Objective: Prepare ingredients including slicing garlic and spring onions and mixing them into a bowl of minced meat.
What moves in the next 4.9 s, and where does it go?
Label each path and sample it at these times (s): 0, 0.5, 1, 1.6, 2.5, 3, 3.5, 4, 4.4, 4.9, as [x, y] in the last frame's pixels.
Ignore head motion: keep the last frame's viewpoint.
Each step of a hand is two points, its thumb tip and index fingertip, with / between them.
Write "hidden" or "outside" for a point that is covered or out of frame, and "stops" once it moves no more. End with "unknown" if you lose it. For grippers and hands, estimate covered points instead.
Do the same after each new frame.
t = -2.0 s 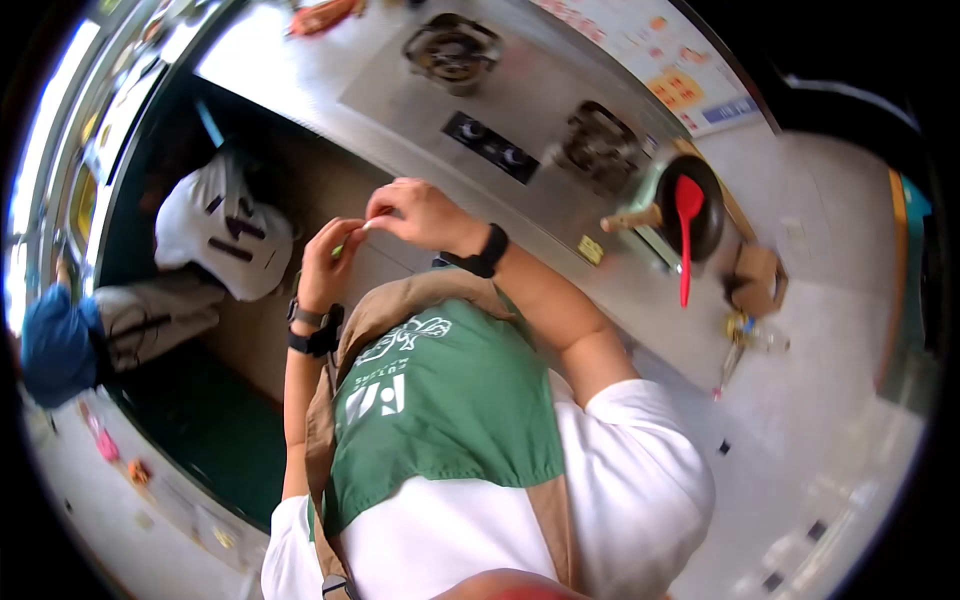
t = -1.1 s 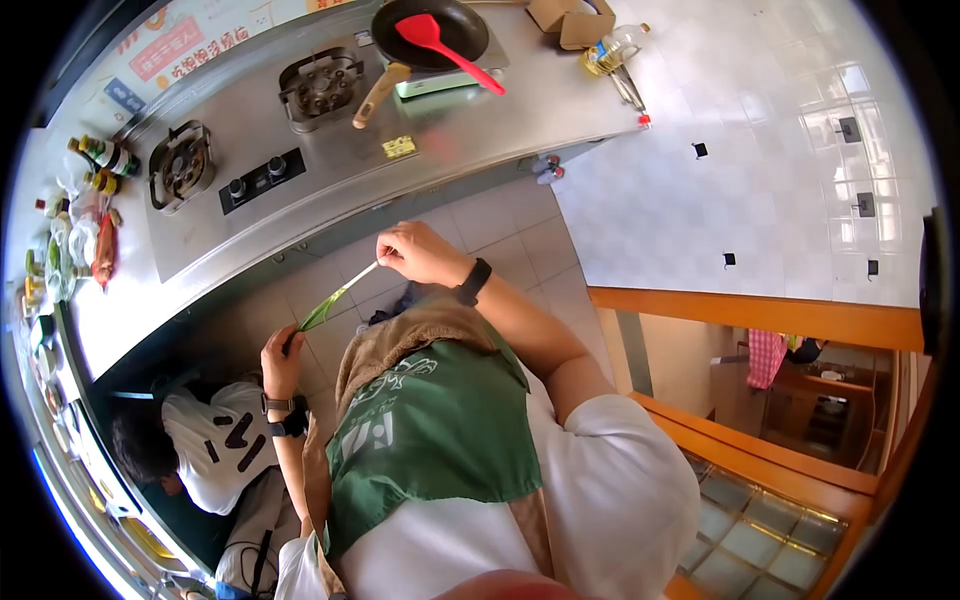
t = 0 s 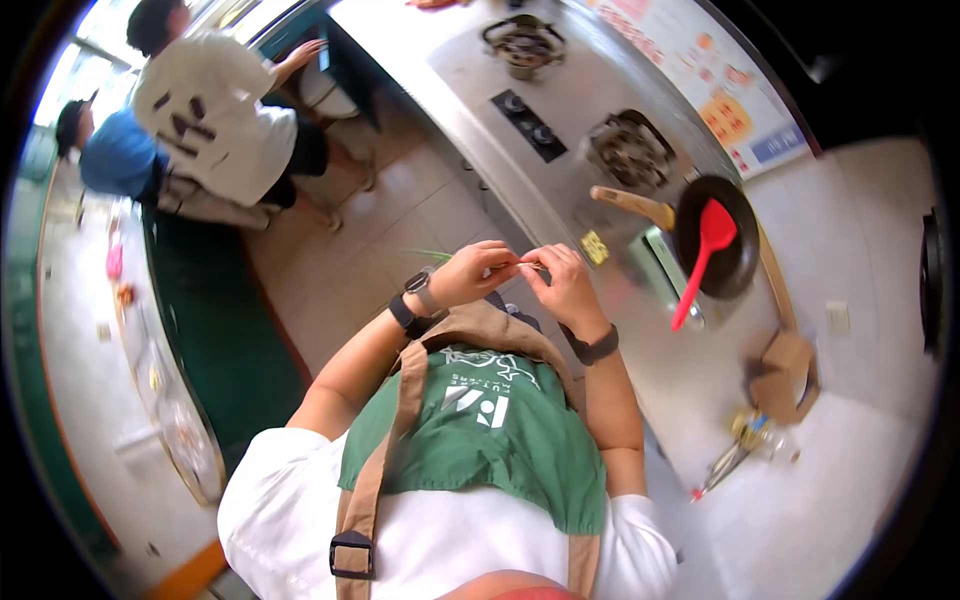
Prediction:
spring onion: [480, 265] [395, 271] [360, 188] [308, 119] [252, 84] [239, 69] [252, 67] [251, 67] [242, 60] [244, 54]
spring onion root end: hidden hidden hidden hidden hidden hidden hidden [259, 33] [259, 33] [242, 47]
left hand: [512, 265]/[511, 260] [465, 253]/[462, 251] [402, 161]/[403, 160] [297, 112]/[300, 104] [251, 63]/[250, 62] [248, 42]/[248, 42] [261, 40]/[260, 41] [259, 40]/[258, 40] [251, 35]/[249, 35] [262, 33]/[260, 33]
right hand: [521, 263]/[526, 261] [471, 249]/[478, 246] [408, 161]/[417, 159] [312, 84]/[316, 83] [296, 18]/[295, 18] [283, 17]/[277, 12] [268, 18]/[268, 17] [270, 26]/[271, 25] [270, 18]/[273, 15] [282, 18]/[280, 11]

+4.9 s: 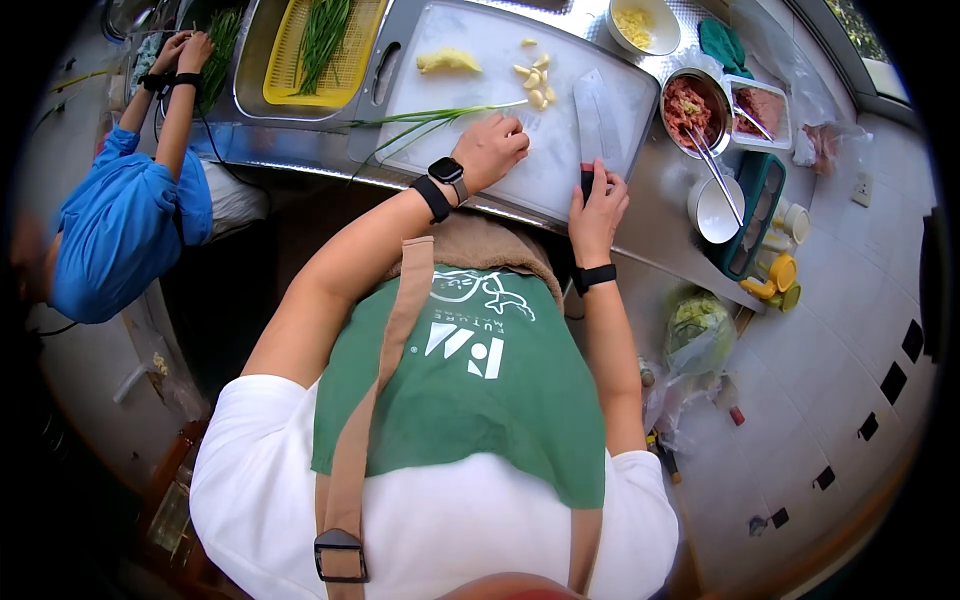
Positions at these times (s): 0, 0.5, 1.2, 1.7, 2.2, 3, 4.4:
spring onion root end: [450, 178] [370, 226] [255, 424] [244, 453] hidden hidden hidden
left hand: [521, 149]/[518, 144] [376, 226]/[362, 210] [259, 426]/[257, 423] [248, 451]/[250, 453] [230, 423]/[223, 431] [252, 409]/[244, 407] [361, 209]/[356, 205]
right hand: [579, 185]/[602, 159] [392, 219]/[366, 208] [239, 390]/[231, 390] [204, 403]/[200, 402] [192, 402]/[188, 398] [238, 415]/[237, 411] [496, 336]/[503, 326]

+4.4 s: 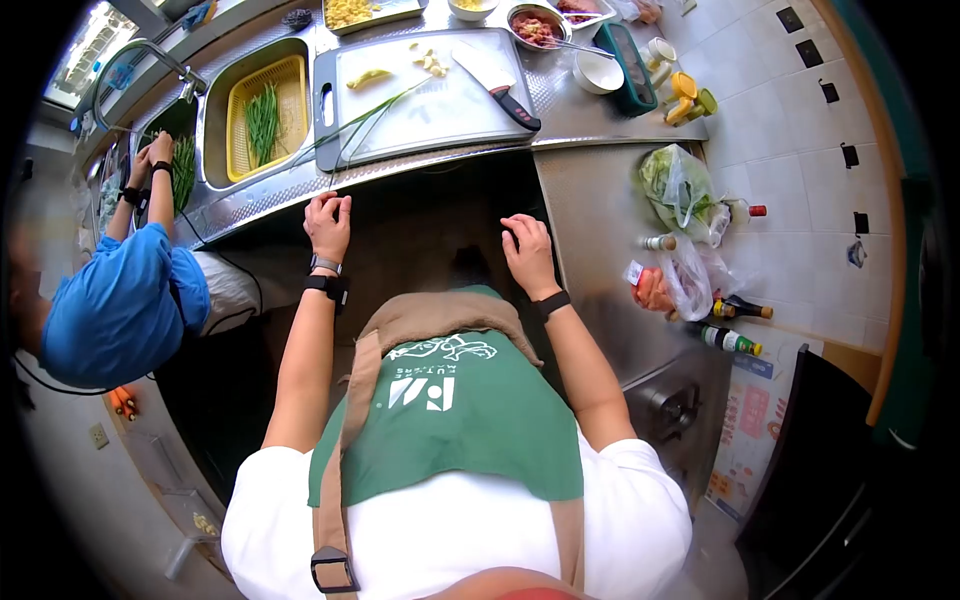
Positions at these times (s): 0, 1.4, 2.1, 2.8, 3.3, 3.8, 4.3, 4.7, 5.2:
spring onion: [375, 109] [391, 116] [360, 127] [367, 124] [371, 126] [381, 121] stops
left hand: [347, 195]/[342, 199] [385, 125]/[380, 122] [308, 175]/[300, 163] [326, 162]/[315, 147] [141, 160]/[108, 174] [137, 154]/[118, 176] [138, 183]/[127, 187] [133, 181]/[117, 188] [133, 165]/[118, 173]
right hand: [506, 231]/[506, 218] [409, 111]/[407, 106] [419, 103]/[415, 101] [432, 106]/[432, 105] [439, 107]/[437, 104] [448, 103]/[448, 101] stops

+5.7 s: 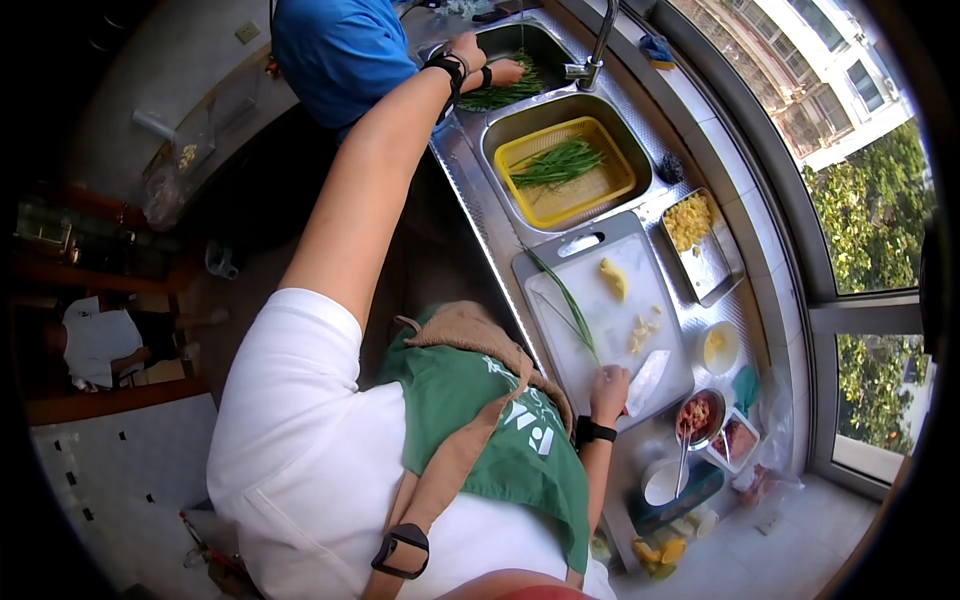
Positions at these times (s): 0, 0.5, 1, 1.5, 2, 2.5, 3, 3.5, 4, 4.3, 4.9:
spring onion: [573, 310] [594, 303] hidden hidden hidden hidden hidden hidden hidden hidden hidden
left hand: [480, 49]/[471, 34] [478, 55]/[457, 21] [446, 173]/[443, 153] [253, 365]/[250, 357] [244, 476]/[225, 484] [182, 497]/[168, 503] [175, 494]/[164, 490] [135, 449]/[129, 446] [111, 369]/[106, 357] [103, 319]/[99, 304] [135, 350]/[135, 346]
right hand: [601, 368]/[605, 368] [607, 366]/[608, 368] [566, 290]/[572, 250] [325, 289]/[311, 267] [359, 320]/[358, 315] [273, 335]/[276, 332] [253, 344]/[257, 341] [209, 359]/[214, 358] [192, 398]/[196, 394] [198, 454]/[205, 457] [174, 452]/[176, 452]

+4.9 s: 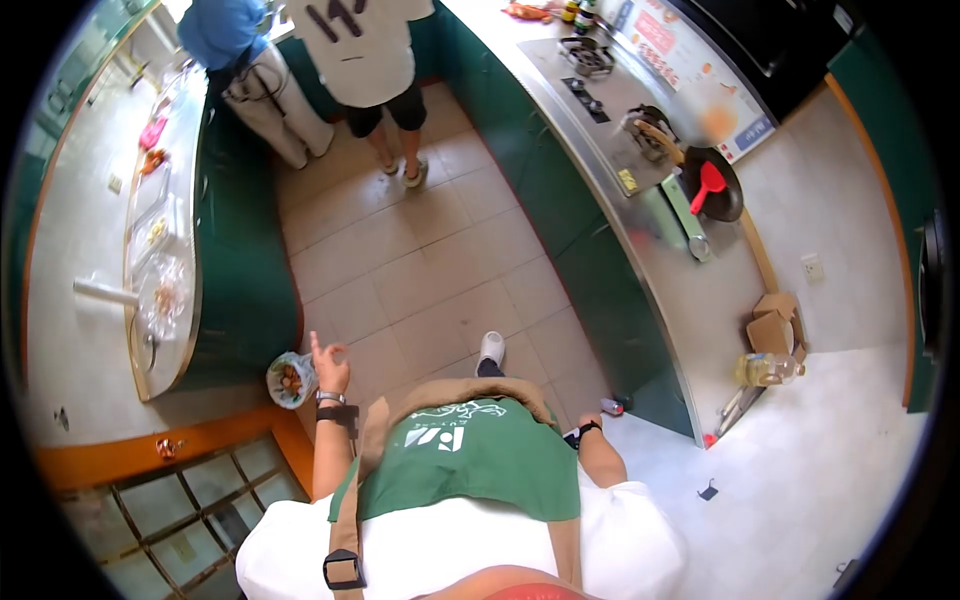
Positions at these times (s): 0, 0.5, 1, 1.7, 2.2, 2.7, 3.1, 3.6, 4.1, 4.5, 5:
red spatula: [705, 187] [705, 187] [714, 195] [723, 203] stops
left hand: [353, 357]/[345, 353] [381, 335]/[370, 321] [454, 181]/[447, 177] [451, 235]/[445, 236] [462, 263]/[452, 266] [443, 284]/[436, 291] [422, 273]/[422, 280] [436, 247]/[432, 252] [443, 259]/[441, 262] stops
right hand: [579, 421]/[580, 422] [612, 340]/[614, 341] [717, 201]/[704, 209] [721, 217]/[710, 220] [728, 224]/[722, 225] [724, 229]/[720, 233] stops

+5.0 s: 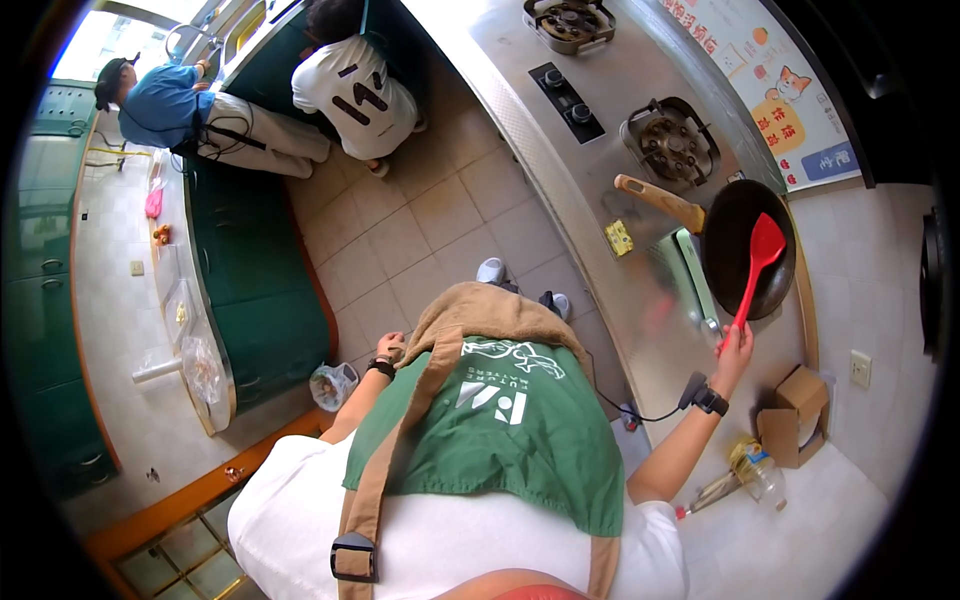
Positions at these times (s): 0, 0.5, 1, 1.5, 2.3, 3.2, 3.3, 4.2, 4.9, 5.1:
red spatula: [754, 271] [784, 300] [762, 296] [749, 258] [761, 305] [761, 302] [747, 295] [714, 287] [717, 290] [724, 292]
left hand: [403, 327]/[404, 329] [401, 296]/[401, 295] [625, 203]/[638, 177] [669, 211]/[667, 191] [672, 179]/[673, 167] [676, 165]/[687, 152] [700, 175]/[706, 170] [724, 204]/[739, 207] [734, 213]/[742, 205] [736, 214]/[743, 207]
right hand: [736, 324]/[741, 318] [752, 352]/[769, 344] [741, 343]/[762, 326] [734, 307]/[753, 291] [718, 370]/[744, 364] [723, 367]/[745, 365] [719, 367]/[739, 364] [704, 372]/[721, 362] stops

